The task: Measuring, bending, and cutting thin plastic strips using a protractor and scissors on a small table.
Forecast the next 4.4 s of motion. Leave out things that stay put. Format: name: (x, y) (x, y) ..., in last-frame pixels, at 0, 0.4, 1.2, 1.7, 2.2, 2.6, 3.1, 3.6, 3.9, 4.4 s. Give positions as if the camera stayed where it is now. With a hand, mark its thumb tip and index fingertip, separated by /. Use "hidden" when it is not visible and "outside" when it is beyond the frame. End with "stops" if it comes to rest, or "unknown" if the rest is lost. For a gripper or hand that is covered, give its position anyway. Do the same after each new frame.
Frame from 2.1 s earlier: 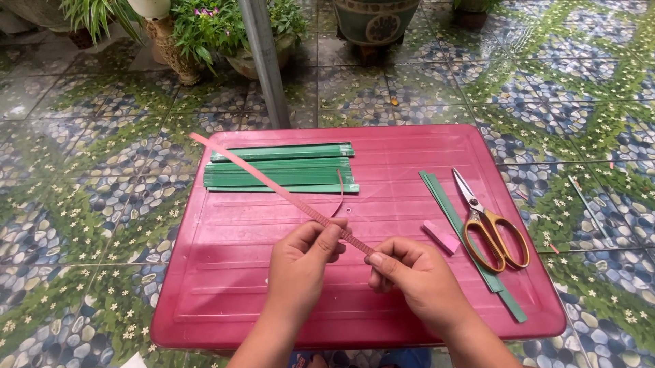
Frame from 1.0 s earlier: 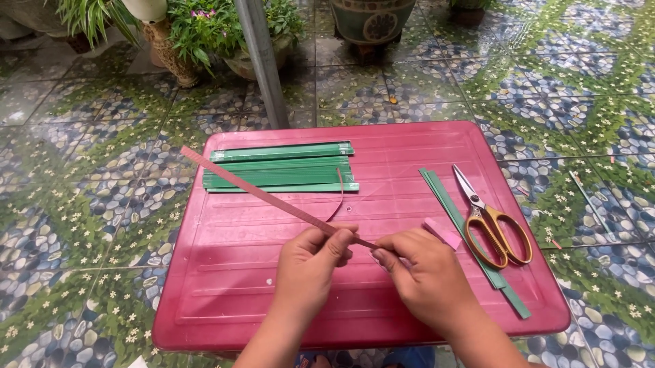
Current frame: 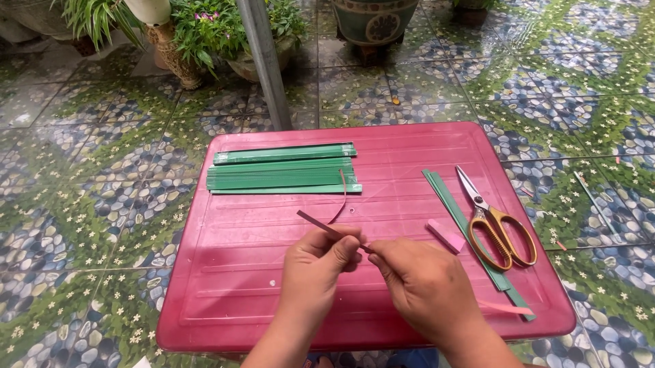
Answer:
long pink plastic strip: (364, 247) (372, 243) (424, 274) stops
left hand: (354, 241)/(355, 231) (324, 224)/(327, 221) (245, 203)/(246, 180) (249, 187)/(250, 179) (202, 202)/(207, 190) (164, 223)/(174, 206) (119, 270)/(139, 242) unknown
right hand: (374, 257)/(366, 247) (385, 252)/(384, 251) (402, 248)/(403, 203) outside/(629, 128) outside/(654, 110) outside (596, 322)/(630, 124) (586, 324)/(650, 103) (485, 246)/(517, 125) (416, 250)/(413, 242)

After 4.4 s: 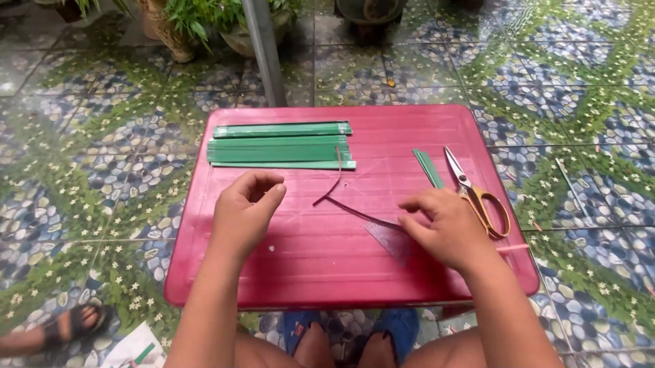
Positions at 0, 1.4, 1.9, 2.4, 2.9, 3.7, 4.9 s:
long pink plastic strip: (395, 226) (463, 239) (350, 230) (344, 232) (348, 232) (316, 228) (184, 122)
left hand: (281, 188)/(283, 184) (352, 223)/(354, 220) (329, 213)/(330, 219) (312, 194)/(324, 213) (322, 203)/(340, 221) (287, 187)/(293, 199) (219, 170)/(223, 184)
right hand: (404, 218)/(402, 211) (363, 224)/(365, 222) (359, 230)/(360, 237) (354, 232)/(359, 241) (358, 231)/(365, 243) (348, 246)/(350, 255) (343, 252)/(346, 258)

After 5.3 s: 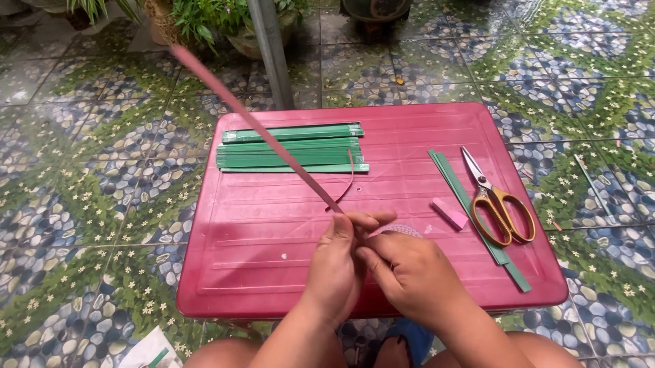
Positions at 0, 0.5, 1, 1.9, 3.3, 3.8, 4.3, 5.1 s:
long pink plastic strip: (281, 151) (329, 185) (340, 203) (346, 245) (352, 224) (340, 216) (329, 196) (303, 162)
left hand: (336, 213)/(369, 225) (337, 214)/(361, 233) (342, 216)/(364, 235) (321, 203)/(333, 223) (341, 211)/(359, 237) (330, 203)/(340, 230) (324, 200)/(332, 226) (310, 197)/(329, 216)
right hand: (363, 255)/(364, 253) (365, 253)/(360, 252) (369, 253)/(374, 257) (358, 263)/(369, 274) (359, 261)/(369, 269) (356, 267)/(369, 278) (355, 272)/(369, 282) (385, 266)/(396, 278)

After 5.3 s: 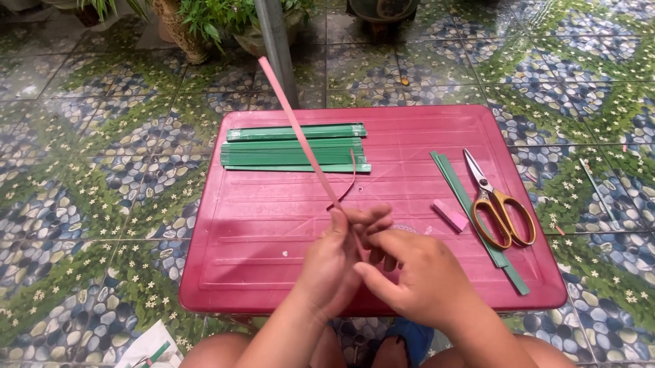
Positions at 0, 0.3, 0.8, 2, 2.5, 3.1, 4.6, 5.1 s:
long pink plastic strip: (315, 167) (303, 177) (292, 189) (361, 225) (352, 233) (341, 242) (327, 207) (326, 190)
left hand: (337, 210)/(363, 222) (333, 209)/(359, 218) (324, 205)/(344, 203) (336, 210)/(350, 208) (342, 215)/(375, 215) (317, 200)/(333, 208) (332, 206)/(362, 213) (328, 203)/(352, 211)
right hand: (363, 266)/(369, 256) (368, 255)/(373, 260) (374, 247)/(365, 233) (377, 244)/(373, 240) (370, 245)/(374, 249) (358, 256)/(371, 269) (368, 247)/(373, 257) (369, 246)/(379, 257)

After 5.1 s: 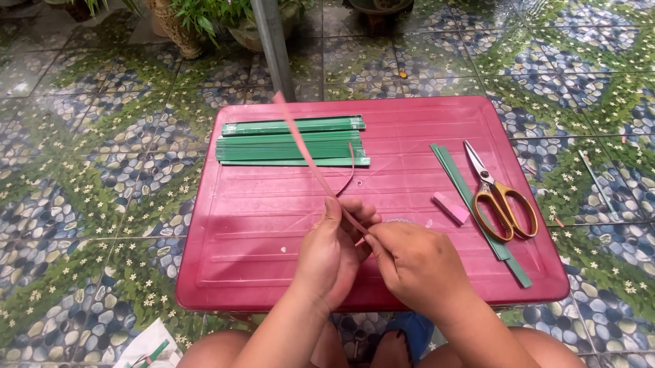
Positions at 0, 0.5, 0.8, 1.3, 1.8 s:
long pink plastic strip: (324, 184) (292, 151) (367, 164) (430, 179) (487, 183)
left hand: (326, 198)/(351, 205) (303, 184)/(321, 202) (364, 219)/(379, 226) (377, 239)/(386, 251) (378, 255)/(384, 271)
right hand: (369, 241)/(379, 252) (379, 235)/(377, 240) (390, 217)/(381, 210) (406, 200)/(409, 210) (507, 164)/(511, 173)

